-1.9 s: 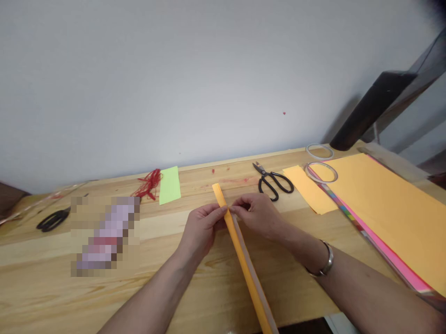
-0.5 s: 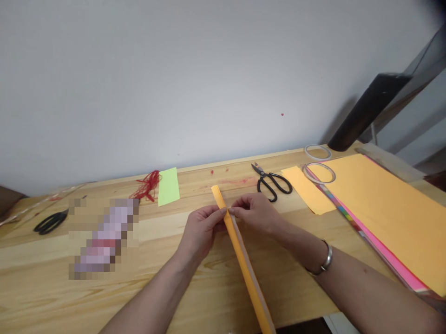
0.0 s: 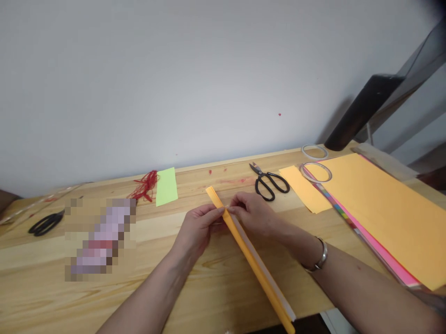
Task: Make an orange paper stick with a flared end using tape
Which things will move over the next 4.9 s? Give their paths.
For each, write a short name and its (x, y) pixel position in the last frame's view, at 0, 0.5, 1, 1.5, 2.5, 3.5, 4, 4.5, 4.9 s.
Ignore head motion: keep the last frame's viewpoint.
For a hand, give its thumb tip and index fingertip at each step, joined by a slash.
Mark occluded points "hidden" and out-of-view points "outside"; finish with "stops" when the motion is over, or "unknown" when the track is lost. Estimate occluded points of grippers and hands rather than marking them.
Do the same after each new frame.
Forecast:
long orange paper stick with taped edge: (249, 254) (247, 249) (248, 245) (248, 246) (247, 259) (244, 263) stops
left hand: (227, 208)/(227, 210) (224, 205)/(223, 210) (219, 202)/(224, 203) (222, 208)/(223, 210) (229, 211)/(232, 208) (230, 213)/(235, 209) stops
right hand: (230, 207)/(232, 214) (223, 223)/(238, 228) (226, 223)/(236, 226) (225, 224)/(240, 226) (233, 209)/(240, 220) (235, 212)/(246, 219) stops

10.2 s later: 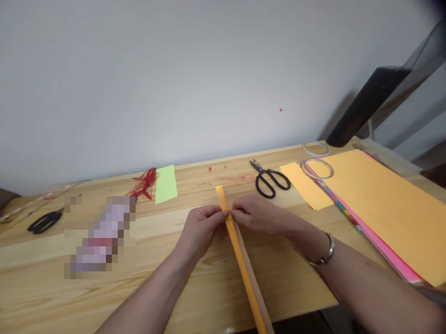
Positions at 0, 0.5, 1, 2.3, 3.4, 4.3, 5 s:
long orange paper stick with taped edge: (241, 263) (245, 253) (248, 238) (251, 253) (250, 253) (253, 254) (253, 257)
left hand: (231, 212)/(236, 208) (225, 204)/(228, 202) (220, 205)/(219, 205) (224, 208)/(226, 208) (223, 207)/(227, 206) (228, 209)/(230, 209) (230, 211)/(233, 210)
right hand: (236, 212)/(247, 219) (230, 199)/(240, 211) (228, 222)/(238, 223) (229, 206)/(226, 207) (227, 201)/(226, 205) (230, 206)/(232, 211) (233, 211)/(238, 219)

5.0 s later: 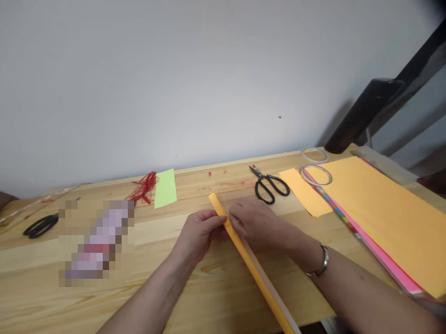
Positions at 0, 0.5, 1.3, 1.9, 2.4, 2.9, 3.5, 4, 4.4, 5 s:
long orange paper stick with taped edge: (252, 264) (253, 261) (253, 265) (252, 265) (252, 262) (252, 261) (252, 264) (252, 264) (252, 264) (248, 247)
left hand: (230, 217)/(233, 216) (226, 214)/(229, 215) (229, 216)/(231, 215) (230, 216)/(232, 216) (228, 215)/(230, 216) (227, 215)/(228, 217) (228, 216)/(229, 216) (229, 216)/(230, 217) (229, 216)/(230, 217) (221, 210)/(221, 213)
right hand: (233, 217)/(238, 225) (232, 210)/(231, 214) (232, 216)/(237, 222) (235, 202)/(240, 216) (246, 192)/(255, 163) (248, 204)/(239, 194) (231, 212)/(229, 217) (231, 212)/(229, 218) (230, 213)/(231, 221) (226, 227)/(232, 230)

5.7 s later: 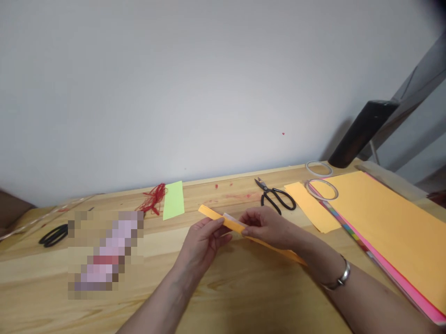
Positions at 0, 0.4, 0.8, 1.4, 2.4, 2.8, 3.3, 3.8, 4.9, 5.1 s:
long orange paper stick with taped edge: (252, 234) (256, 239) (264, 253) (269, 265) (276, 277) (273, 274) (271, 274) (274, 278) (270, 270) (270, 271)
left hand: (226, 219)/(226, 218) (226, 219)/(225, 220) (233, 223)/(234, 224) (235, 227)/(236, 226) (237, 229)/(238, 228) (237, 228)/(238, 227) (239, 229)/(240, 229) stops
right hand: (243, 232)/(240, 231) (267, 206)/(264, 210) (244, 214)/(240, 215) (239, 224)/(234, 226) (240, 225)/(237, 227) (241, 220)/(238, 226) (240, 227)/(243, 235) (243, 229)/(248, 235) (243, 226)/(238, 231) (243, 226)/(239, 232)

